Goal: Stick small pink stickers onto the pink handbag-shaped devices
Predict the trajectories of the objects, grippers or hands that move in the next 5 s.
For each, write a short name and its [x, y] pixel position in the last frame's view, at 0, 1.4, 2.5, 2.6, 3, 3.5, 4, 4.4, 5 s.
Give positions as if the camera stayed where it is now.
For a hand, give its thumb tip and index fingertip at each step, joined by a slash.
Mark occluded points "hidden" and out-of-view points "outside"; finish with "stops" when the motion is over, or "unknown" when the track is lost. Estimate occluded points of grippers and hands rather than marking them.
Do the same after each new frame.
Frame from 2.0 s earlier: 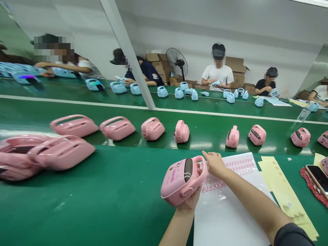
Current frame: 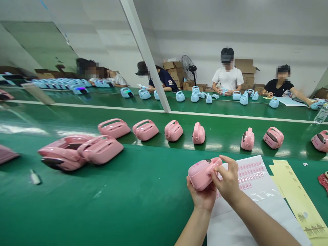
pink handbag-shaped device: [203, 174] [233, 182] [237, 182] [237, 166] [233, 133] [247, 135] stops
pink handbag-shaped device: [248, 139] [248, 139] [248, 139] [248, 139] [248, 139] [272, 143] [236, 192] [236, 184] [235, 179]
left hand: [192, 176]/[203, 164] [235, 198]/[226, 168] [233, 197]/[217, 162] [230, 185]/[218, 163] [234, 198]/[239, 184] [237, 187]/[236, 172] [222, 186]/[223, 173] [224, 177]/[224, 167] [222, 173]/[225, 164]
right hand: [212, 169]/[213, 169] [234, 176]/[235, 178] [236, 161]/[242, 165] [238, 151]/[241, 154] [231, 132]/[233, 130] [268, 137]/[267, 136] [276, 194]/[273, 181] [303, 208]/[299, 210] [306, 206]/[310, 215]

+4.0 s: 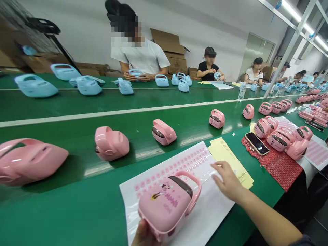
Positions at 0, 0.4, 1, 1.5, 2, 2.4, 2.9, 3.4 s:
pink handbag-shaped device: [168, 204] [164, 197] [159, 194] [166, 196] [167, 197] [160, 199] [138, 204] [115, 208]
left hand: [144, 212]/[153, 190] [142, 200]/[150, 182] [136, 198]/[149, 178] [157, 193]/[153, 179] [156, 195]/[153, 181] [151, 195]/[149, 182] unknown
right hand: [214, 176]/[210, 165] [236, 172]/[234, 175] [236, 170]/[240, 174] [180, 187]/[185, 187] [173, 189]/[176, 190] [179, 189]/[178, 193] [245, 166]/[246, 168] [228, 167]/[226, 159]

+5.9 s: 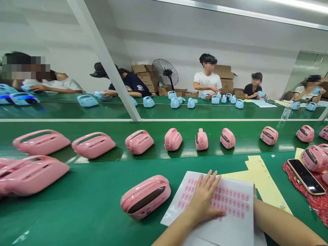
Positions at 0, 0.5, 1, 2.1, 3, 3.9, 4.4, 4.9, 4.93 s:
white sheet of pink stickers: [215, 204] [216, 209] [219, 198] [225, 191] [219, 188] [216, 176] stops
left hand: [225, 218]/[222, 177] [225, 212]/[217, 185] [223, 190]/[228, 184] [206, 190]/[212, 180] [203, 170]/[200, 175] [207, 180]/[203, 168] [220, 180]/[213, 164] [212, 175]/[208, 164] [212, 175]/[208, 164]

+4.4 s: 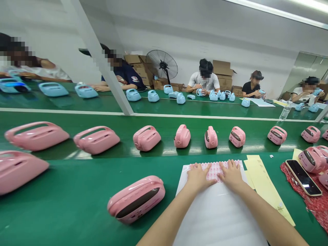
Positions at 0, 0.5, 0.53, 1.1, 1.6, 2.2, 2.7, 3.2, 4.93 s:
pink handbag-shaped device: [136, 199] [136, 199] [136, 199] [136, 199] [165, 206] [202, 179] [193, 184] [187, 185] hidden
left hand: [217, 180]/[210, 163] [209, 174]/[205, 162] [209, 174]/[205, 162] [187, 190]/[189, 173] [165, 192]/[169, 192] [184, 174]/[198, 159] [172, 178]/[192, 170] [173, 186]/[186, 175] unknown
right hand: [217, 173]/[219, 162] [221, 171]/[224, 160] [222, 171]/[225, 160] [228, 171]/[228, 160] [192, 197]/[191, 167] [221, 159]/[217, 157] [236, 159]/[233, 161] [197, 182]/[198, 187] [238, 155]/[234, 155]

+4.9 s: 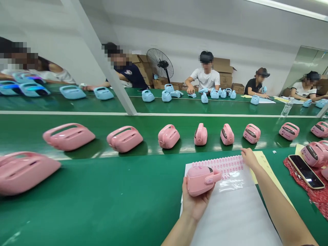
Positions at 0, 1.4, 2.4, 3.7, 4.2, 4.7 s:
pink handbag-shaped device: hidden [218, 185] [255, 175] [286, 131] stops
pink handbag-shaped device: [227, 134] [227, 134] [227, 134] [234, 138] [226, 157] [213, 186]
right hand: [241, 151]/[237, 151] [222, 179]/[219, 181] [254, 168]/[258, 169] [241, 134]/[238, 135] [258, 187]/[254, 179] [281, 198]/[279, 201]

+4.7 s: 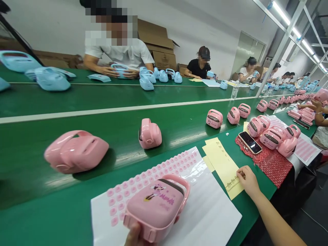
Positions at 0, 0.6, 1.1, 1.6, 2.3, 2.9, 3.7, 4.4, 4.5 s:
pink handbag-shaped device: [157, 207] [156, 207] [157, 203] [164, 201] [164, 200] [152, 196] [124, 205] [129, 204] [130, 203]
left hand: [136, 214]/[146, 190] [137, 213]/[148, 190] [136, 206]/[151, 187] [150, 198]/[143, 186] [152, 198]/[144, 186] [122, 200]/[142, 186] [88, 225]/[116, 192] [99, 222]/[125, 188] [100, 220]/[124, 188]
right hand: [237, 173]/[236, 176] [237, 179]/[237, 182] [235, 170]/[236, 173] [170, 194]/[173, 194] [168, 191]/[172, 190] [196, 149]/[189, 138] [141, 189]/[159, 163] [148, 189]/[161, 166] [149, 187]/[162, 167]

